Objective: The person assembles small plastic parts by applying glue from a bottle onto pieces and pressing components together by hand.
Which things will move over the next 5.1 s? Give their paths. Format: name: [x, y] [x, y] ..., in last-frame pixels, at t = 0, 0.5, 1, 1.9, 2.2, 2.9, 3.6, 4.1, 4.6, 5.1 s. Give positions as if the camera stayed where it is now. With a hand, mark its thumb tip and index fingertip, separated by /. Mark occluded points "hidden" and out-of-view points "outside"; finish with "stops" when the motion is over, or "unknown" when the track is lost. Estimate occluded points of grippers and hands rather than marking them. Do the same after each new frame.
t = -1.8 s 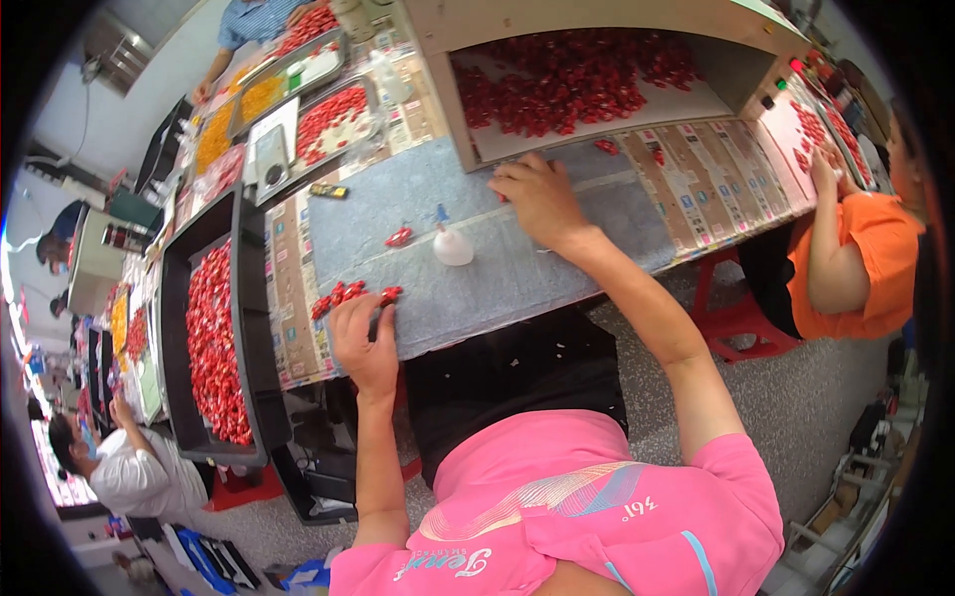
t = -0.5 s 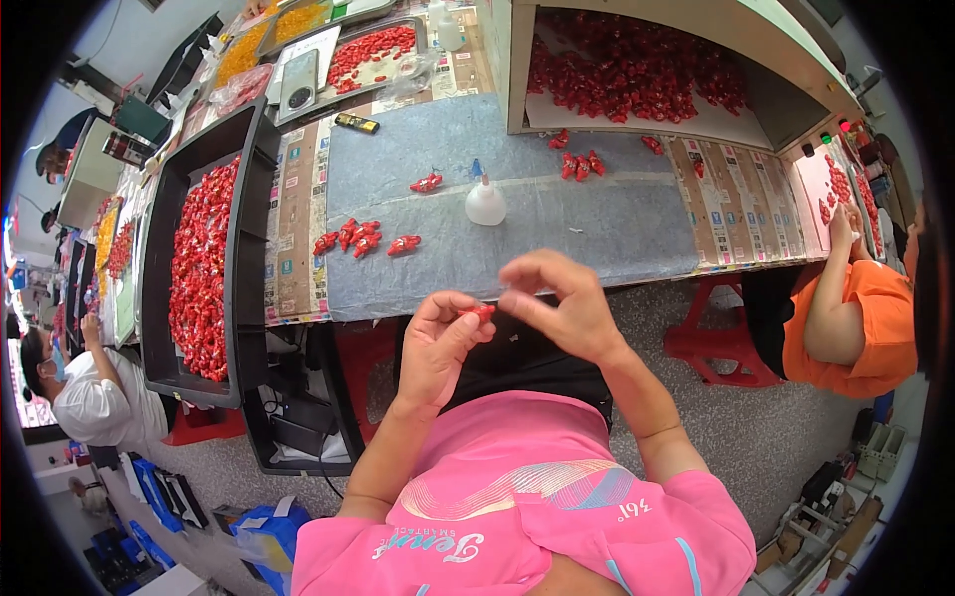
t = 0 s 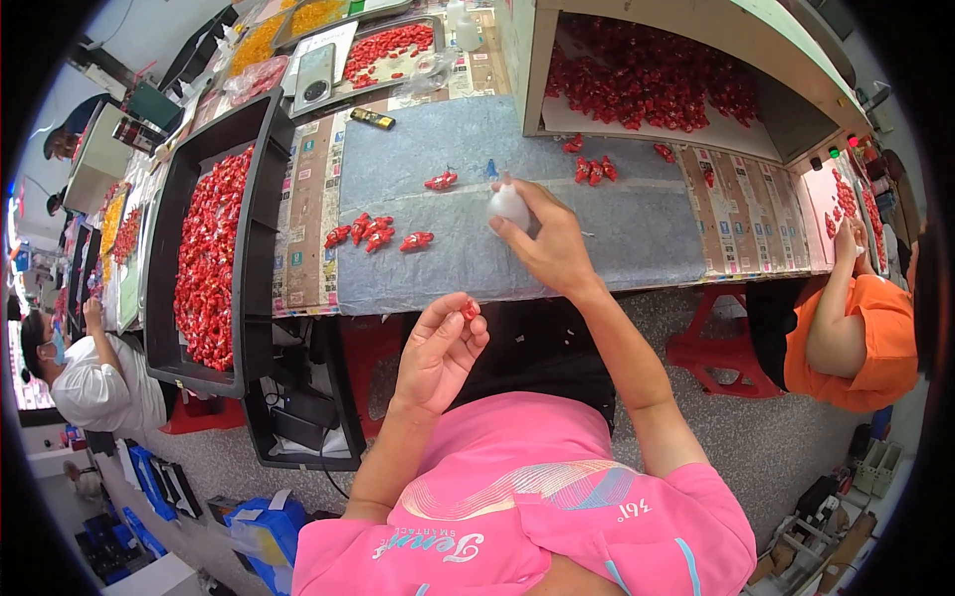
white glue bottle: [507, 207] [583, 306] [584, 310] [584, 310] hidden hidden [585, 317] [583, 317] [584, 301] [509, 224]
red plastic toy body: [470, 310] [483, 313] [492, 318] [496, 320] [498, 319] [497, 325] [497, 324] [499, 325] [496, 321] [483, 329]
left hand: [456, 319]/[459, 296] [474, 322]/[480, 298] [484, 328]/[490, 304] [488, 329]/[494, 306] [488, 331]/[495, 308] [501, 337]/[490, 316] [499, 335]/[492, 316] [500, 337]/[496, 316] [495, 333]/[494, 312] [482, 339]/[478, 319]
right hand: [499, 226]/[503, 187] [566, 326]/[583, 279] [571, 325]/[584, 293] [572, 322]/[582, 296] unknown

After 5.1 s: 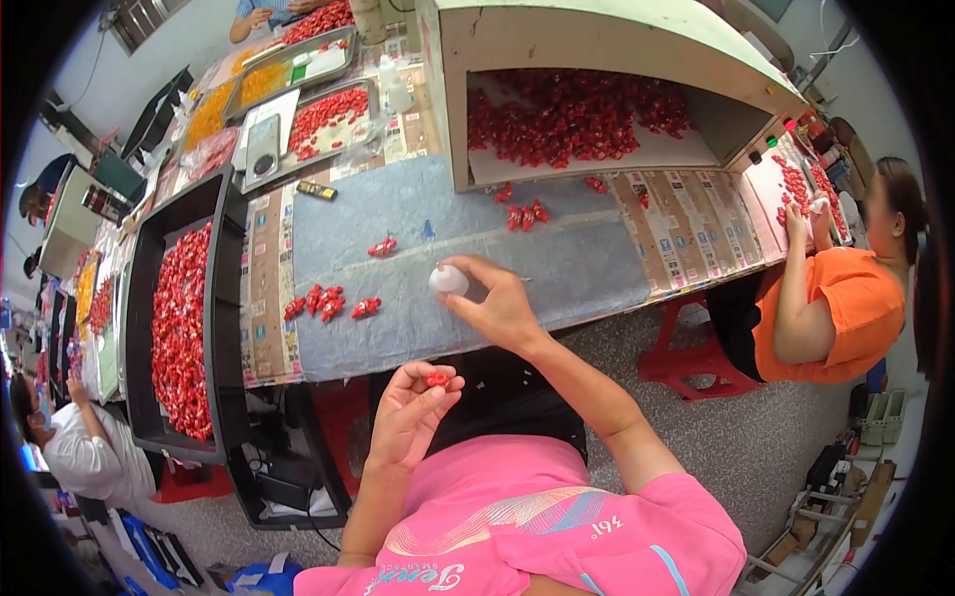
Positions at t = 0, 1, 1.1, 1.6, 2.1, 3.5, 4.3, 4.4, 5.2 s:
red plastic toy body: [437, 380] [440, 375] [443, 373] [447, 365] [460, 374] [463, 380] [463, 377] [463, 378] [458, 417]
small red plastic piece: hidden hidden hidden [467, 351] [468, 370] [473, 378] [474, 378] [473, 379] [473, 420]
left hand: [438, 389]/[432, 371] [437, 386]/[438, 366] [437, 385]/[440, 364] [431, 369]/[442, 350] [444, 379]/[445, 361] [456, 391]/[447, 375] [456, 387]/[447, 372] [456, 388]/[446, 372] [449, 427]/[440, 406]
right hand: [449, 298]/[448, 266] [510, 158]/[502, 152] [512, 162]/[505, 155] [484, 357]/[475, 347] [480, 375]/[479, 359] [486, 380]/[487, 371] [490, 383]/[495, 378] [490, 383]/[495, 379] [488, 422]/[493, 414]

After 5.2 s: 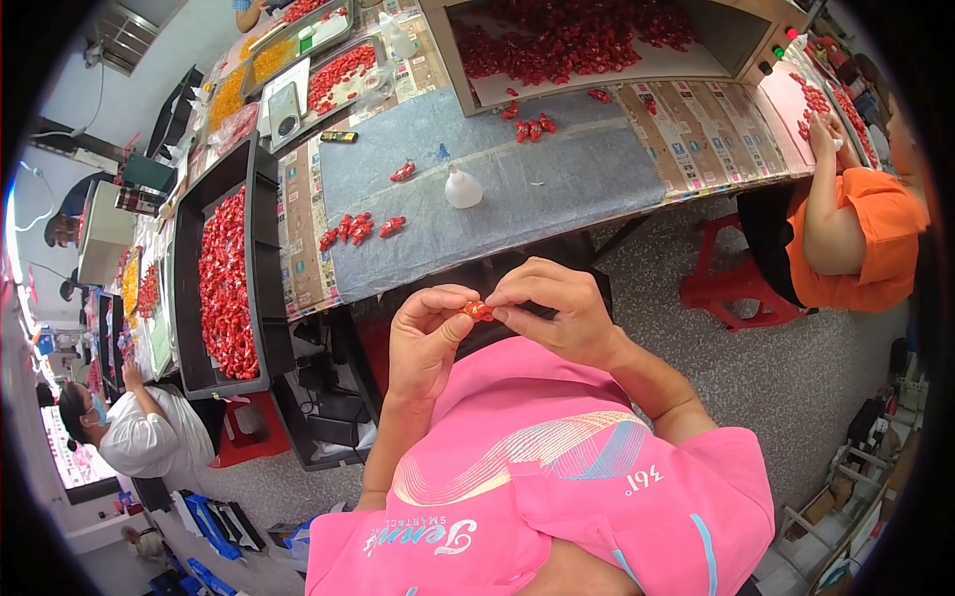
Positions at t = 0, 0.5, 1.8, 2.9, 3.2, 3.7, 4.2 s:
red plastic toy body: [475, 310] [497, 322] [536, 262] [471, 283] [469, 287] [466, 287] [474, 289]
small red plastic piece: [488, 310] [509, 320] [551, 257] [481, 283] [479, 282] [474, 283] [483, 286]
left hand: [468, 322]/[459, 302] [486, 326]/[479, 307] [520, 265]/[520, 252] unknown
right hand: [504, 313]/[505, 302] [523, 322]/[522, 312] [562, 265]/[561, 253] [494, 292]/[490, 280] [492, 289]/[490, 277] [486, 291]/[484, 280] [491, 294]/[494, 284]

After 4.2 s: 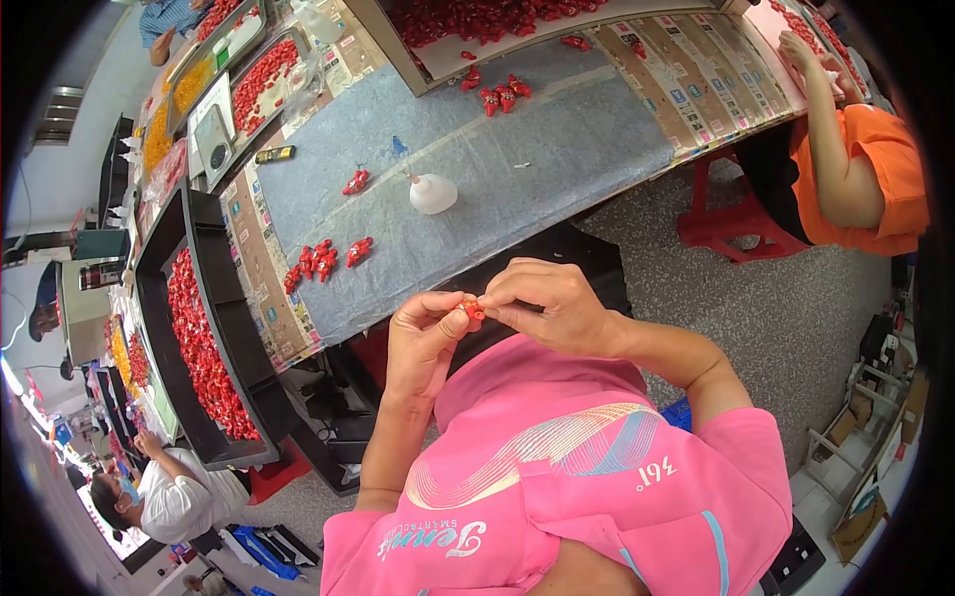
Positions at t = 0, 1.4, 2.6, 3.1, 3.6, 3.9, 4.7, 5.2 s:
red plastic toy body: [470, 310] [403, 273] [431, 281] [435, 279] [434, 277] [435, 282] [434, 281] [428, 287]
small red plastic piece: [480, 307] [473, 230] [433, 272] [436, 270] [439, 269] [440, 274] [441, 273] [432, 280]
left hand: [461, 316]/[458, 298] [405, 285]/[389, 269] [433, 291]/[424, 278] [434, 287]/[425, 275] [435, 287]/[426, 273] [435, 291]/[425, 280] [426, 288]/[417, 275] [417, 292]/[417, 277]
right hand: [492, 313]/[493, 303] [490, 235]/[480, 222] [451, 276]/[449, 267] unknown

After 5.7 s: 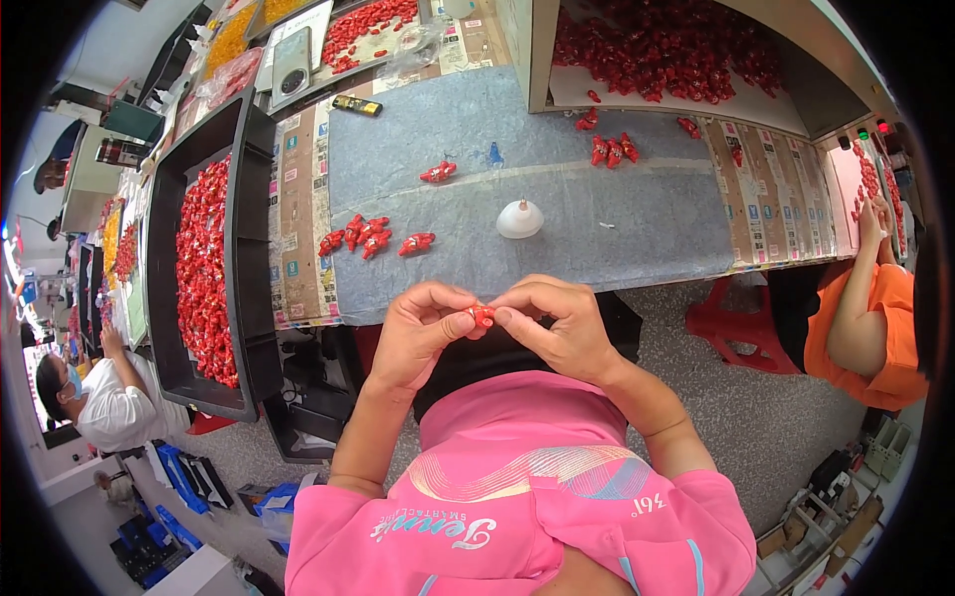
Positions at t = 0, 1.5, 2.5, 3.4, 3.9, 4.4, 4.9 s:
red plastic toy body: [480, 316] [497, 315] [514, 323] stops
small red plastic piece: [492, 313] [576, 236] stops
small red plastic piece: [592, 97] [595, 95] [528, 324] [534, 319] [529, 319] [532, 319] [530, 329]
left hand: [468, 318]/[467, 304] [486, 320]/[482, 300] [505, 329]/[506, 310] [512, 326]/[512, 310] [508, 325]/[509, 304] [505, 323]/[506, 303] [512, 337]/[510, 315]
right hand: [505, 315]/[500, 306] [605, 112]/[604, 101] [539, 330]/[535, 314] [546, 323]/[548, 313] [540, 322]/[546, 309] [545, 324]/[543, 308] [542, 331]/[543, 319]

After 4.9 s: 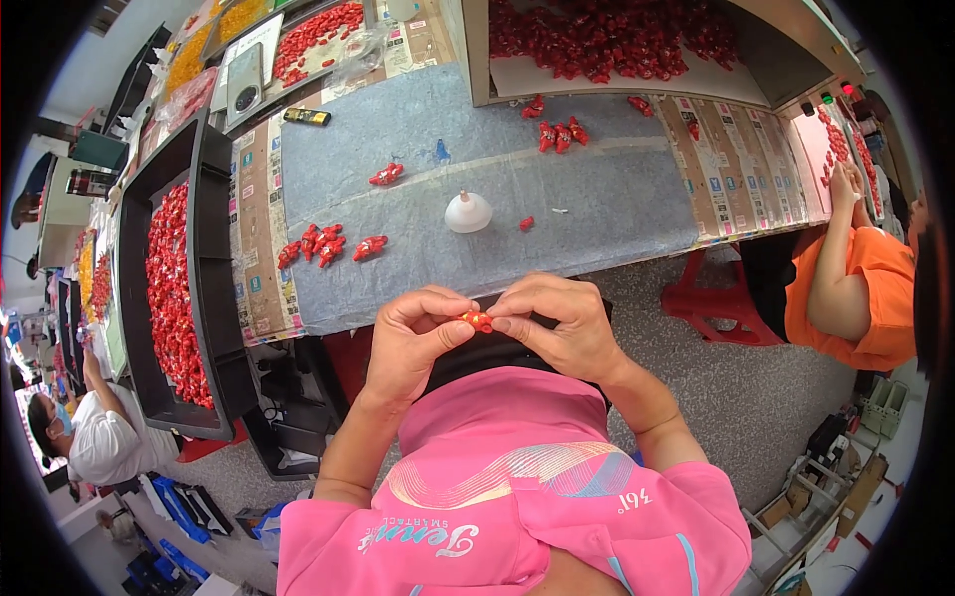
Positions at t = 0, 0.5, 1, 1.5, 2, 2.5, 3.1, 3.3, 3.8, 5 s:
red plastic toy body: [475, 320] [477, 324] [405, 292] [371, 287] [377, 291] [395, 295] [395, 294] [395, 293] [391, 295] [381, 297]
small red plastic piece: [525, 223] [525, 223] [525, 224] [560, 232] [576, 232] [572, 227] [577, 223] [574, 223] [394, 72] hidden
small red plastic piece: [486, 323] [489, 326] [419, 291] [382, 285] [389, 289] [408, 295] [408, 291] [408, 290] [404, 292] [393, 292]
left hand: [471, 332]/[466, 311] [473, 333]/[469, 313] [401, 303]/[392, 283] [363, 297]/[353, 278] [370, 299]/[361, 280] [389, 301]/[381, 286] unknown
right hand: [499, 324]/[499, 312] [504, 329]/[501, 317] [543, 231]/[534, 218] [564, 235]/[560, 227] [582, 235]/[572, 227] [580, 229]/[574, 220] [587, 227]/[577, 221] [584, 226]/[574, 219] [412, 69]/[413, 55] [392, 178]/[381, 159]

